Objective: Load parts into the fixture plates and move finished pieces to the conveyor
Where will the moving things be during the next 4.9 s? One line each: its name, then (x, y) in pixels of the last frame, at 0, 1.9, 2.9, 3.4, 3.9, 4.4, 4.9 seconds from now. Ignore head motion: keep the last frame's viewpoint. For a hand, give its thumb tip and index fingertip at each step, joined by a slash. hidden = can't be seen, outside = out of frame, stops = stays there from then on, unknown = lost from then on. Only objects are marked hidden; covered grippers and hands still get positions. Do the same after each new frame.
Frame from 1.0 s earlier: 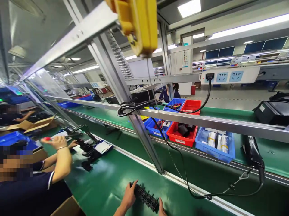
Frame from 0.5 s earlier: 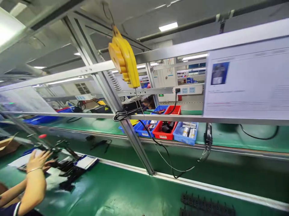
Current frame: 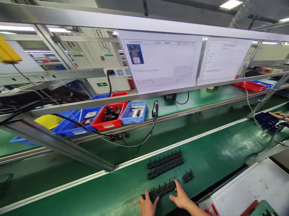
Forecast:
left hand: (154, 197)/(147, 191) outside unknown
right hand: (174, 197)/(174, 180) outside outside unknown

